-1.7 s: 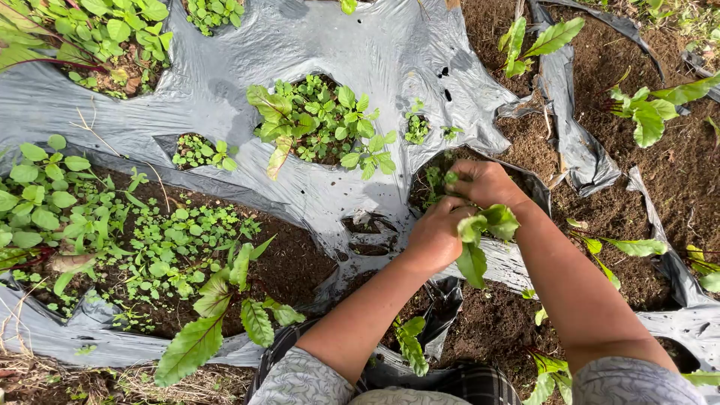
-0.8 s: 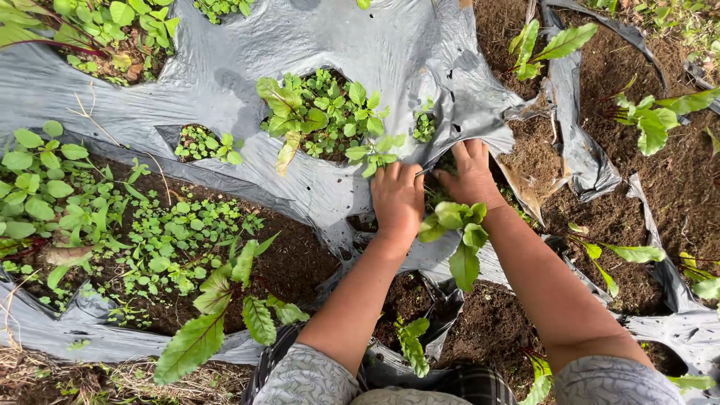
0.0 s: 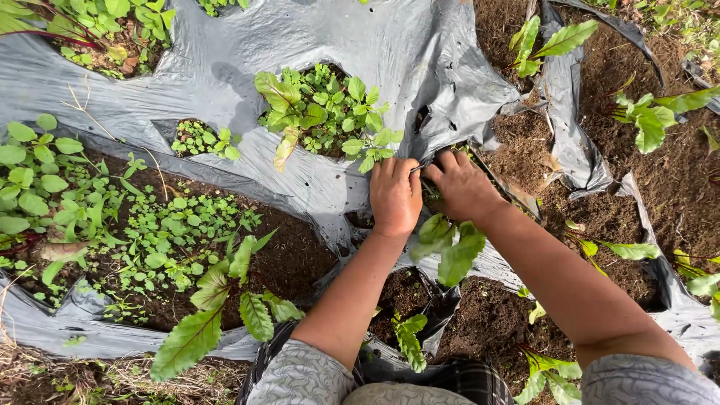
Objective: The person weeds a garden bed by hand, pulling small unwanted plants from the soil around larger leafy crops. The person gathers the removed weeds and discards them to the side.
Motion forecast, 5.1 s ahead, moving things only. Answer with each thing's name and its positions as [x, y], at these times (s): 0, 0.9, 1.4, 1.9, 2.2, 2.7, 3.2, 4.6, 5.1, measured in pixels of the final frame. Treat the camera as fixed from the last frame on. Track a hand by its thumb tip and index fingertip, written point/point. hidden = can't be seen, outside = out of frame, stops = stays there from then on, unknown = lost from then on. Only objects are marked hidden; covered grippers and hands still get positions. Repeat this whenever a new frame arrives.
clump of small weeds with roots: hidden [455, 159] [492, 183] [518, 210] [516, 221] [506, 215] [496, 210] [530, 237] [506, 228]
left hand: [416, 171]/[416, 168] [415, 176]/[414, 168] [435, 186]/[445, 178] [435, 208]/[437, 203] [434, 203]/[433, 197] [427, 190]/[429, 178] [428, 198]/[437, 178] [445, 191]/[440, 187] [436, 208]/[442, 196]
right hand: [434, 207]/[432, 173] [449, 170]/[452, 171] [499, 213]/[500, 190] [485, 204]/[480, 205] [488, 237]/[487, 226] [486, 216]/[491, 211] [483, 214]/[489, 202] [467, 212]/[481, 189] [479, 249]/[490, 208]

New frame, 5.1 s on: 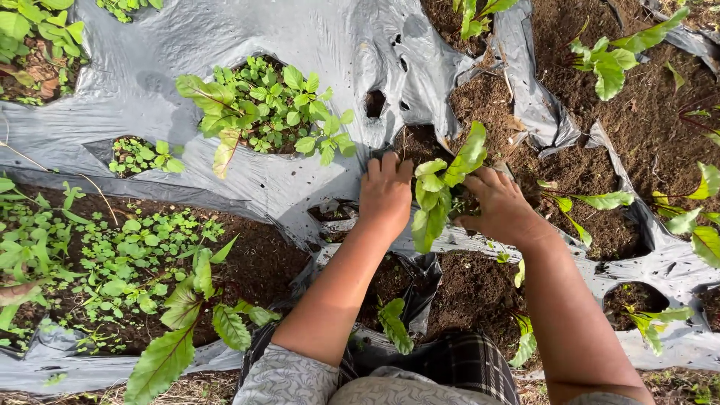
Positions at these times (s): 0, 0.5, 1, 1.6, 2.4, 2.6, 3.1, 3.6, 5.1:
clump of small weeds with roots: [479, 197] [452, 191] [499, 206] [499, 206] [499, 206] [499, 206] [499, 206] [499, 206] [450, 199]
left hand: [403, 188]/[407, 175] [424, 176]/[417, 167] [421, 168]/[413, 157] [413, 174]/[422, 156] [393, 178]/[391, 166] [390, 173]/[385, 148] [382, 165]/[384, 148] [395, 175]/[398, 163] [422, 194]/[428, 181]
right hand: [455, 223]/[462, 179] [464, 185]/[460, 179] [436, 197]/[442, 186] [451, 198]/[453, 189] [439, 186]/[440, 157] [402, 173]/[412, 148] [429, 146]/[428, 136] [428, 210]/[418, 201] [450, 219]/[451, 201]

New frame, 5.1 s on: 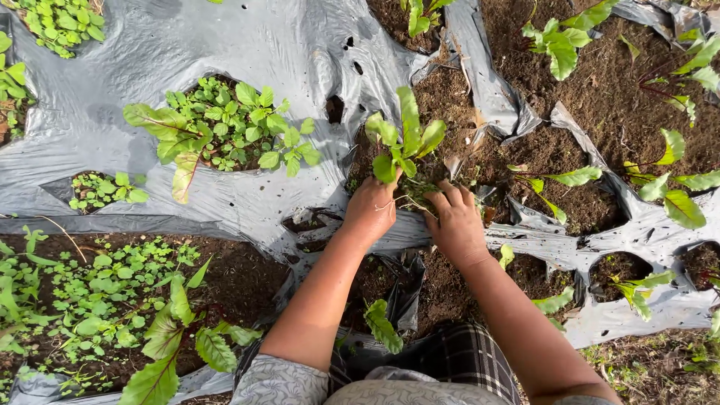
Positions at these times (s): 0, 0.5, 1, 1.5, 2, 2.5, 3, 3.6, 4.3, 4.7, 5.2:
clump of small weeds with roots: [422, 194] [416, 190] [449, 171] [478, 191] [431, 186] [509, 117] [485, 183] [473, 189] [456, 222] [681, 401] hidden
left hand: [395, 192]/[400, 178] [389, 199]/[392, 181] [390, 205]/[392, 194] [409, 209]/[416, 191] [403, 204]/[410, 180] [410, 208]/[407, 187] [409, 203]/[414, 193] [368, 193]/[373, 191] [414, 225]/[413, 217] [603, 377]/[601, 373] [525, 384]/[542, 361]
right hand: [427, 213]/[427, 195] [426, 206]/[424, 185] [452, 182]/[457, 163] [460, 212]/[484, 197] [421, 206]/[421, 179] [486, 134]/[499, 117] [479, 196]/[485, 177] [457, 206]/[459, 186] [418, 221]/[423, 204] [609, 387]/[618, 360] [518, 280]/[523, 266]

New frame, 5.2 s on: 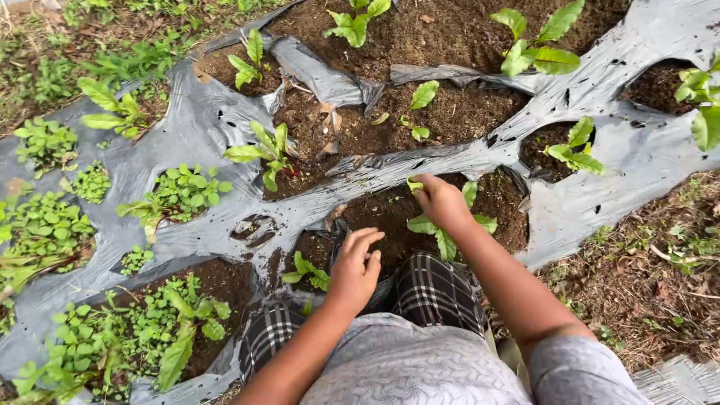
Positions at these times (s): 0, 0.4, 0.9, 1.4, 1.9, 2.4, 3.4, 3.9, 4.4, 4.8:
left hand: [376, 254]/[382, 233] [191, 345]/[192, 323] outside [166, 356]/[128, 351] [163, 357]/[132, 346] [162, 368]/[158, 346] outside/[96, 400] [119, 385]/[74, 368] [100, 398]/[65, 368] [106, 395]/[71, 366]
right hand: [416, 193]/[414, 181] [368, 241]/[369, 233] [309, 314]/[276, 287] [299, 316]/[277, 289] [304, 311]/[289, 287] [301, 300]/[286, 287] [287, 313]/[292, 279] [174, 373]/[174, 341] [217, 343]/[213, 323] [219, 339]/[219, 320]

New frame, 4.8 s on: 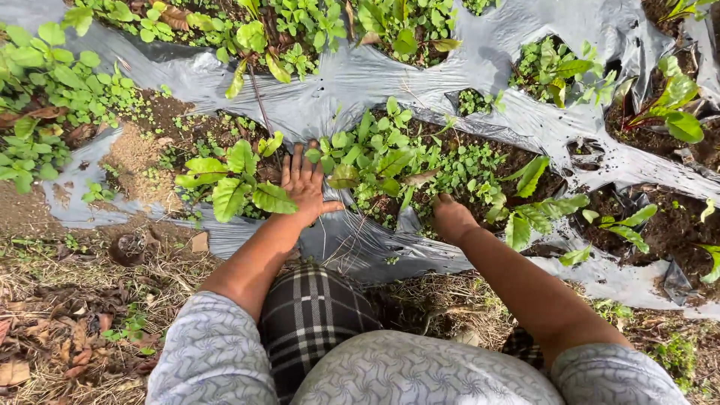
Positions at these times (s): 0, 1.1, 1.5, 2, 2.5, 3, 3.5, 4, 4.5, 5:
handful of green leafy weeds: hidden [441, 201] [425, 210] [444, 233] [440, 225] [461, 216] [449, 207] [391, 224] [432, 215] [436, 198]
left hand: [345, 210]/[324, 157] [427, 236]/[431, 232] [391, 224]/[391, 215] [381, 226]/[380, 210] [400, 244]/[400, 225] [402, 231]/[403, 227] [407, 254]/[392, 223] [362, 223]/[361, 212] [364, 216]/[358, 212] [386, 226]/[377, 217]
right hand: [432, 220]/[435, 203] [448, 213]/[446, 206] [429, 223]/[430, 209] [443, 245]/[438, 233] [437, 241]/[435, 231] [457, 232]/[455, 211] [439, 218]/[438, 207] [393, 235]/[384, 226] [432, 228]/[432, 211] [430, 221]/[432, 206]

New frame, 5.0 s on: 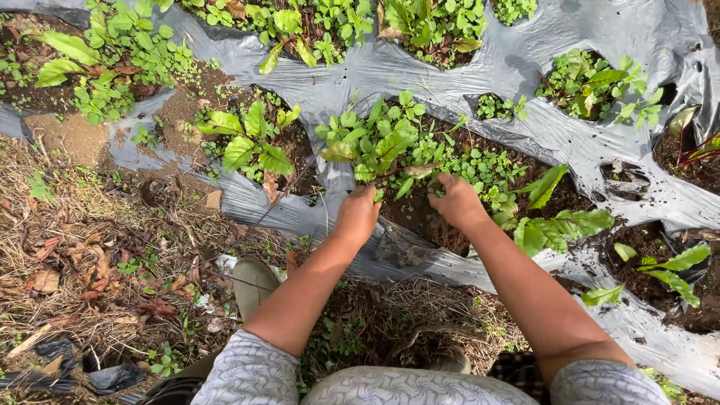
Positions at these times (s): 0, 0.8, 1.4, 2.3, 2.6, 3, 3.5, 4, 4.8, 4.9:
handful of green leafy weeds: [435, 187] [443, 175] [400, 184] [425, 185] [459, 205] [430, 185] [392, 189] [437, 197] [425, 202] [414, 202]
left hand: [379, 205]/[373, 196] [406, 214]/[402, 196] [387, 199]/[384, 191] [413, 198]/[412, 185] [405, 208]/[404, 203] [388, 207]/[377, 194] [390, 215]/[385, 209] [384, 198]/[377, 192] [396, 217]/[382, 191] [396, 214]/[389, 198]
right hand: [425, 209]/[431, 195] [433, 191]/[439, 183] [414, 191]/[410, 181] [421, 193]/[430, 180] [456, 218]/[468, 215] [433, 197]/[439, 179] [384, 193]/[404, 171] [440, 209]/[443, 194] [411, 222]/[433, 175] [411, 216]/[418, 189]

